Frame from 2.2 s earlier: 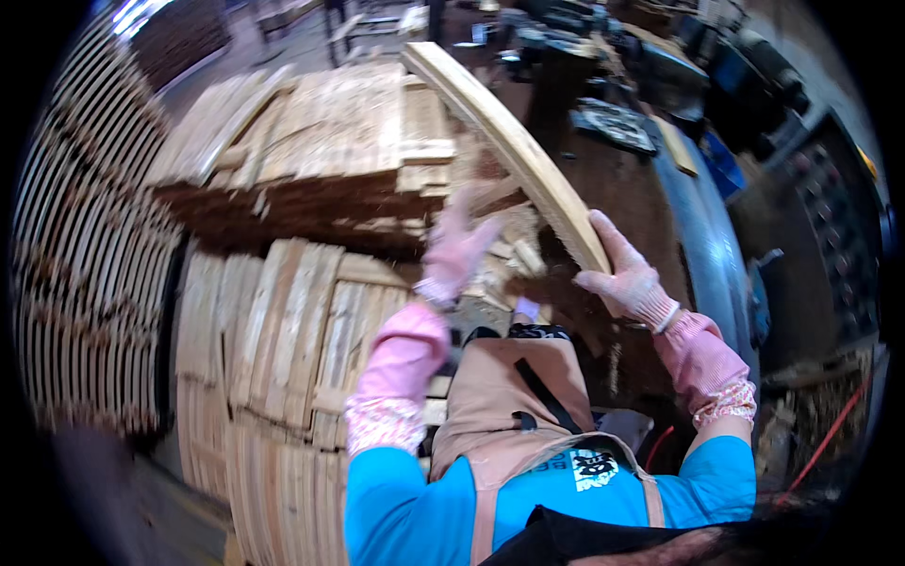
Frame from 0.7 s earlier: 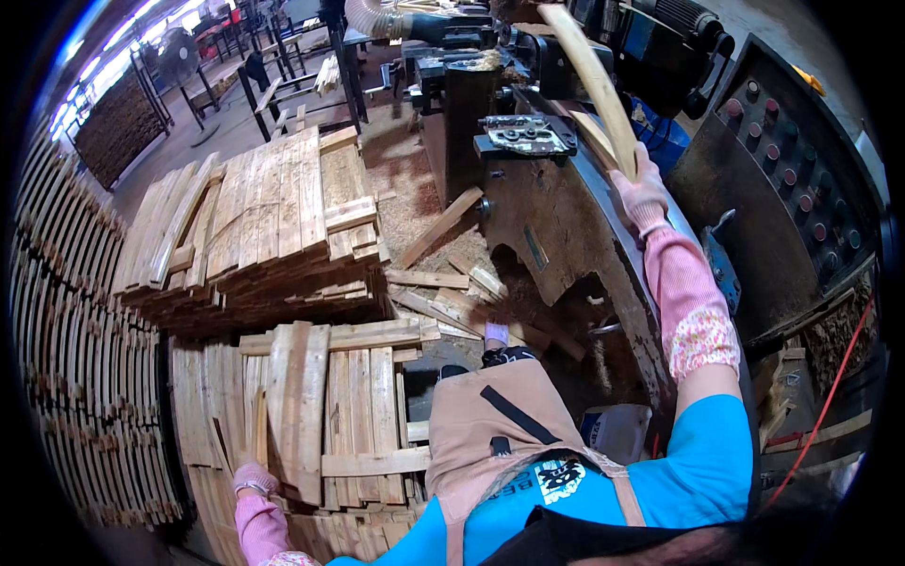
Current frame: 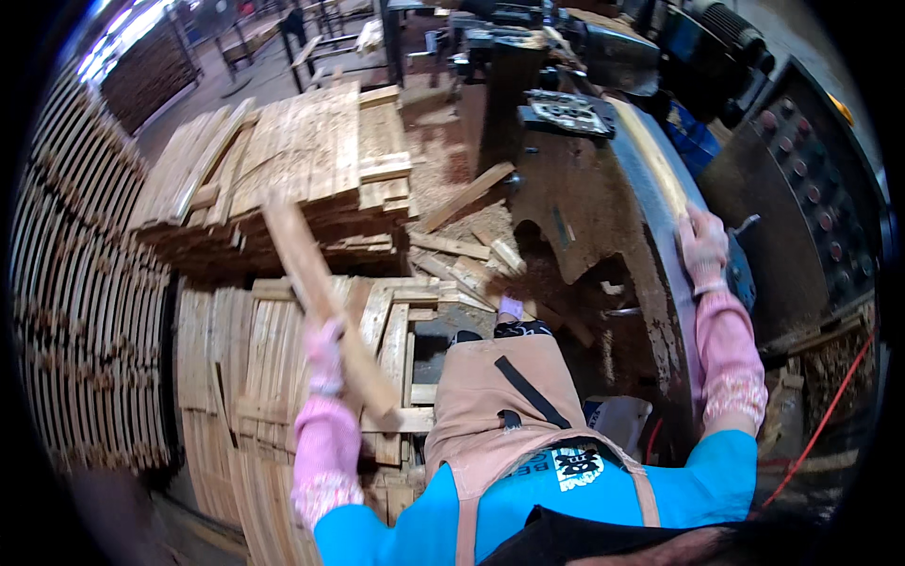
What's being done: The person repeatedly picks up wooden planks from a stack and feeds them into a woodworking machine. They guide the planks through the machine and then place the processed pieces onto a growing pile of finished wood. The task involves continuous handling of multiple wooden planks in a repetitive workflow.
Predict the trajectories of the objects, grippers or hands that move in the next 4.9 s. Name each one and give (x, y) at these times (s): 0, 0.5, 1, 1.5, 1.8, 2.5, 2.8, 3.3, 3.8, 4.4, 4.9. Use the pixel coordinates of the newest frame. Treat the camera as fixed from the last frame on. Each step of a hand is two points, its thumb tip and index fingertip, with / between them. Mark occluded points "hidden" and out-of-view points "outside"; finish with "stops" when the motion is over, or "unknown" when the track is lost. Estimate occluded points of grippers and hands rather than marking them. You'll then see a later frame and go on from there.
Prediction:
pale wooden planks: (652, 156) (637, 136) hidden hidden hidden hidden hidden hidden hidden hidden hidden
tan wooden planks: (325, 308) (559, 116) (688, 150) (659, 175) (679, 210) (638, 123) hidden hidden hidden hidden hidden
reddish wooden planks: hidden (353, 363) (353, 363) (353, 363) (354, 352) (427, 189) (673, 184) (661, 90) (677, 206) (638, 140) hidden
pale and reddish wooden planks: hidden hidden hidden hidden hidden (320, 353) (320, 353) (320, 353) (325, 348) (377, 245) (688, 226)
left hand: (337, 322)/(332, 312) (591, 184)/(559, 131) (453, 321)/(431, 302) (360, 381)/(348, 357) (365, 384)/(346, 359) (429, 177)/(427, 174) (554, 197)/(540, 177) (445, 295)/(420, 284) (344, 383)/(310, 348) (401, 237)/(391, 234) (360, 364)/(315, 333)
right hand: (685, 226)/(690, 212) (610, 263)/(627, 202) (693, 248)/(715, 219) (688, 268)/(699, 245) (703, 306)/(715, 284) (527, 300)/(521, 226) (686, 324)/(715, 272) (666, 167)/(688, 146) (706, 310)/(721, 287) (515, 274)/(507, 219) (704, 336)/(729, 298)

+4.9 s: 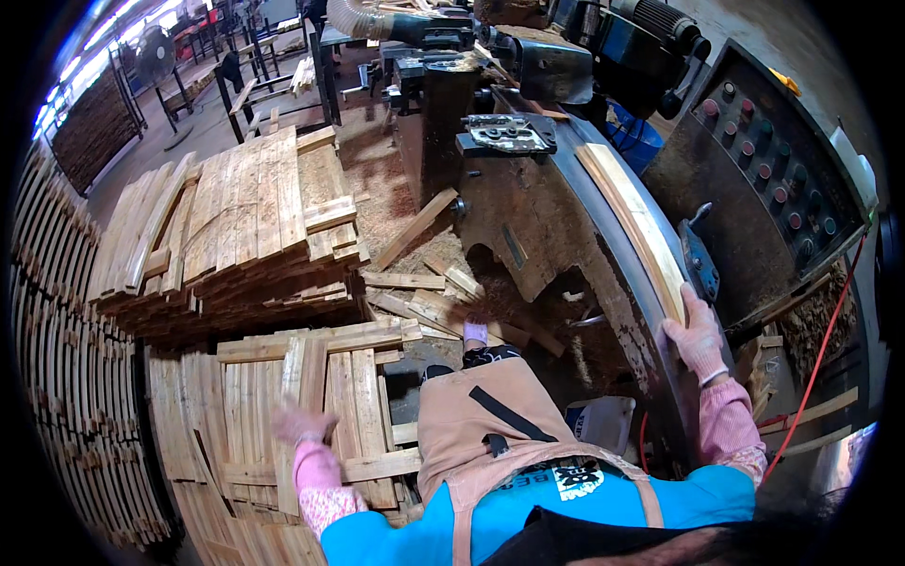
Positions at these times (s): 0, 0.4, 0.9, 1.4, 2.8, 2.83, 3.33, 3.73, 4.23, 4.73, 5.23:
pale and reddish wooden planks: (636, 226) (575, 94) (625, 207) (588, 155) hidden hidden hidden hidden hidden hidden hidden
tan wooden planks: (301, 410) (301, 410) (296, 417) (262, 376) (621, 206) (631, 218) (577, 150) (577, 143) hidden hidden hidden
pair of pale wooden planks: (320, 341) (320, 341) (320, 341) (320, 341) (313, 346) (314, 345) (319, 371) (476, 209) (628, 173) (609, 144) (617, 190)
left hand: (334, 419)/(283, 395) (321, 446)/(274, 424) (313, 440)/(274, 430) (267, 377)/(259, 373) (377, 327)/(388, 337) (375, 328)/(387, 336) (410, 383)/(405, 372) (567, 355)/(570, 330) (447, 376)/(447, 373) (317, 440)/(289, 452) (301, 466)/(276, 478)
right hand: (670, 326)/(688, 285) (599, 168)/(614, 148) (666, 298)/(673, 276) (541, 192)/(540, 177) (674, 320)/(683, 290) (674, 322)/(684, 291) (595, 210)/(596, 188) (553, 311)/(525, 259) (668, 286)/(683, 248) (656, 260)/(667, 231) (668, 294)/(675, 274)

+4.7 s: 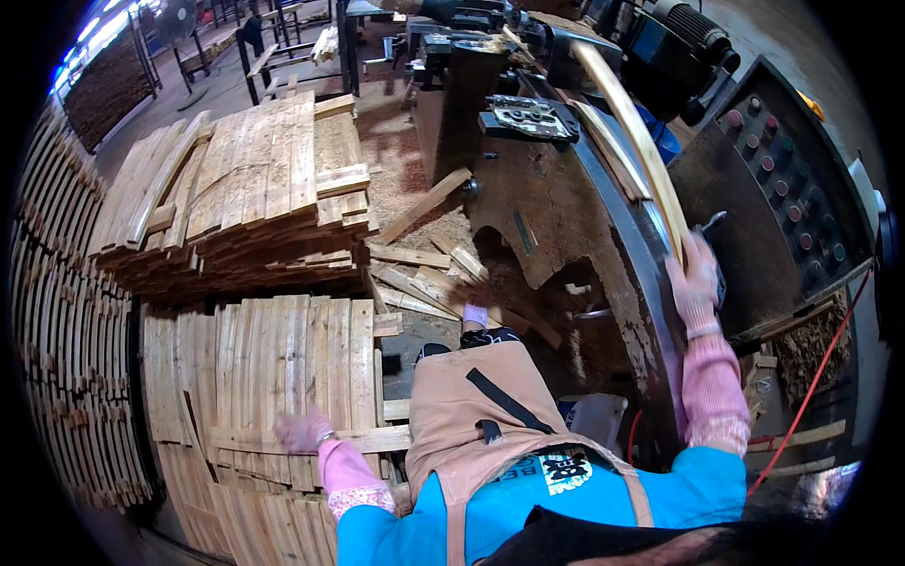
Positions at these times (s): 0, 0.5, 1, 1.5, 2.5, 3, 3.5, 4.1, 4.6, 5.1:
pair of pale wooden planks: (641, 144) (642, 191) (612, 143) (604, 141) hidden hidden hidden hidden hidden hidden
yellowish wooden planks: (314, 441) (319, 439) (292, 372) (542, 157) (625, 65) (657, 226) (617, 151) hidden hidden hidden
cream wooden planks: (362, 382) (362, 382) (362, 382) (362, 382) (362, 382) (363, 380) (359, 381) (624, 188) (616, 89) (646, 210)
left hand: (311, 403)/(281, 413) (290, 429)/(264, 438) (268, 363)/(241, 366) (520, 188)/(480, 139) (386, 404)/(355, 390) (385, 424)/(355, 396) (364, 426)/(360, 406) (528, 289)/(513, 251) (425, 334)/(409, 322) (349, 398)/(327, 378)
right hand: (673, 265)/(687, 239) (680, 301)/(688, 282) (632, 193)/(635, 186) (598, 295)/(606, 239) (625, 144)/(639, 126) (690, 342)/(704, 321) (635, 204)/(639, 190) (654, 326)/(674, 275) (634, 172)/(650, 153) (680, 307)/(693, 284)

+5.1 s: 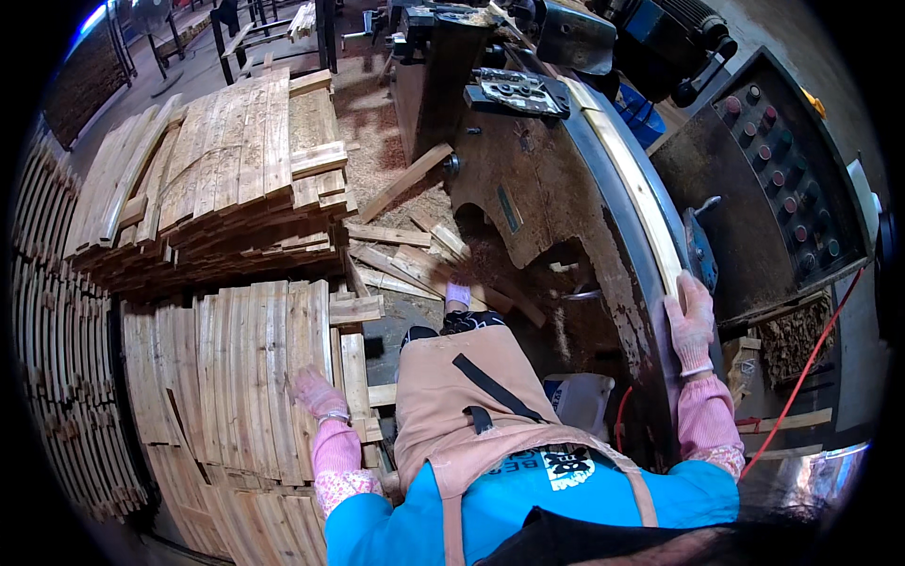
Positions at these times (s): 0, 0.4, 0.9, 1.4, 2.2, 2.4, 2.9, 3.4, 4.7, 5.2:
cream wooden planks: (639, 195) (606, 131) (593, 109) hidden hidden hidden hidden hidden hidden hidden
pale wooden planks: (320, 371) (279, 304) (517, 131) (633, 107) (621, 161) (611, 142) (592, 104) hidden hidden hidden
pale wooden planks: (298, 375) (298, 375) (298, 375) (298, 375) (297, 360) (261, 320) (480, 107) (646, 104) (599, 116) (585, 100)
tan wooden planks: hidden hidden hidden hidden hidden hidden (194, 388) (194, 388) (241, 442) (337, 176)
left hand: (331, 387)/(307, 367) (311, 350)/(282, 330) (490, 189)/(467, 154) (381, 312)/(374, 304) (307, 397)/(287, 382) (299, 377)/(285, 365) (477, 163)/(463, 144) (332, 339)/(301, 335) (263, 477)/(247, 475) (399, 212)/(376, 188)
right hand: (671, 296)/(684, 273) (632, 190)/(635, 175) (597, 287)/(611, 225) (647, 211)/(668, 186) (660, 262)/(667, 245) (637, 210)/(640, 192) (573, 278)/(584, 213) (655, 221)/(674, 194) (611, 152)/(614, 139) (481, 311)/(478, 235)

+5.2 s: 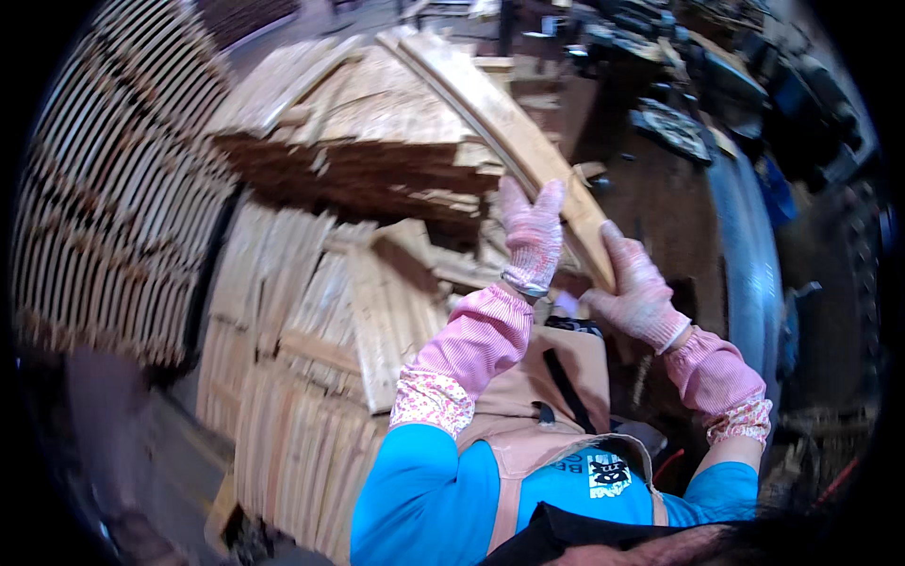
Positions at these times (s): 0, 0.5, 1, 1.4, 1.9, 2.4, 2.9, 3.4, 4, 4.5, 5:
tan wooden planks: (509, 141) (759, 227) (744, 213) (747, 223) (739, 186) hidden hidden hidden hidden hidden hidden
pale wooden planks: (371, 325) (371, 325) (371, 325) (378, 317) (457, 192) (754, 273) (740, 118) (750, 246) (732, 173) hidden hidden
pale wooden planks: (400, 314) (400, 314) (400, 314) (400, 314) (400, 314) (400, 314) (400, 314) (400, 319) (512, 175) (767, 251) (746, 149)
left hand: (551, 191)/(535, 166) (493, 283)/(485, 273) (381, 324)/(352, 325) (367, 337)/(353, 344) (466, 202)/(459, 198) (561, 247)/(558, 240) (466, 287)/(448, 281) (388, 326)/(383, 328) (513, 190)/(504, 185) (544, 259)/(545, 261) (452, 291)/(426, 284)
right hand: (592, 302)/(610, 234) (752, 340)/(777, 315) (747, 311)/(765, 290) (754, 326)/(770, 306) (696, 227)/(705, 203) (738, 400)/(768, 371) (743, 212)/(763, 195) (750, 364)/(770, 343) (638, 271)/(646, 222) (746, 372)/(774, 347) (748, 245)/(766, 226)

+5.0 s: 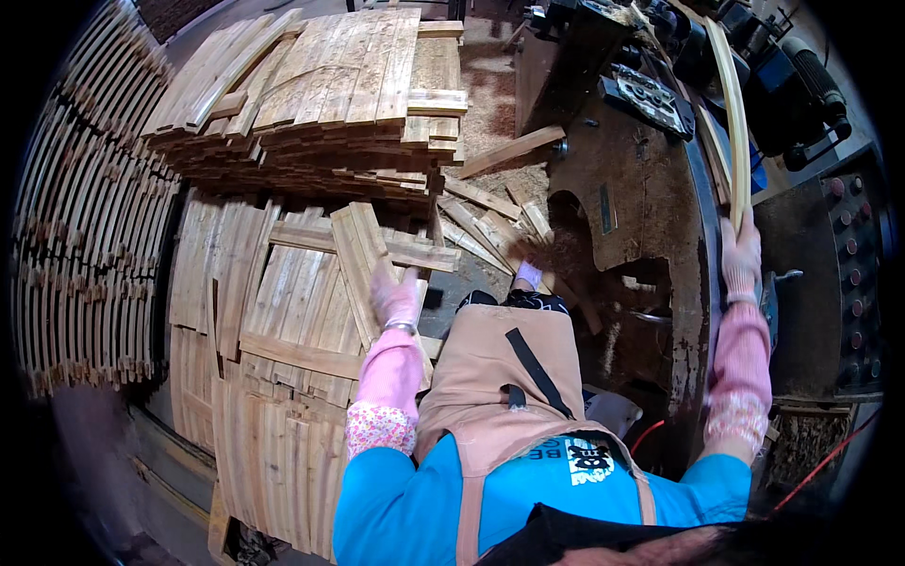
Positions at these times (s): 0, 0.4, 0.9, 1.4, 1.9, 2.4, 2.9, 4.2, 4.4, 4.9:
pale wooden planks: (734, 125) (734, 229) (720, 159) hidden hidden hidden hidden hidden hidden hidden
tan wooden planks: (376, 283) (381, 301) (396, 219) (742, 226) (726, 89) (738, 247) (725, 158) hidden hidden hidden
narrow pale wooden planks: hidden hidden hidden (383, 280) (383, 280) (382, 278) (375, 231) (735, 215) (741, 259) (717, 166)
left hand: (411, 273)/(382, 267) (372, 314)/(362, 314) (404, 227)/(396, 218) (552, 216)/(547, 202) (459, 267)/(440, 257) (410, 313)/(374, 292) (402, 240)/(355, 229) (432, 254)/(430, 262) (429, 248)/(437, 250) (446, 276)/(443, 272)
right hand: (729, 223)/(748, 204) (735, 344)/(754, 324) (688, 215)/(696, 193) (719, 367)/(750, 332) (726, 190)/(744, 172) (728, 370)/(750, 351) (714, 213)/(723, 198) (731, 345)/(750, 321) (725, 395)/(749, 373) (733, 236)/(742, 222)

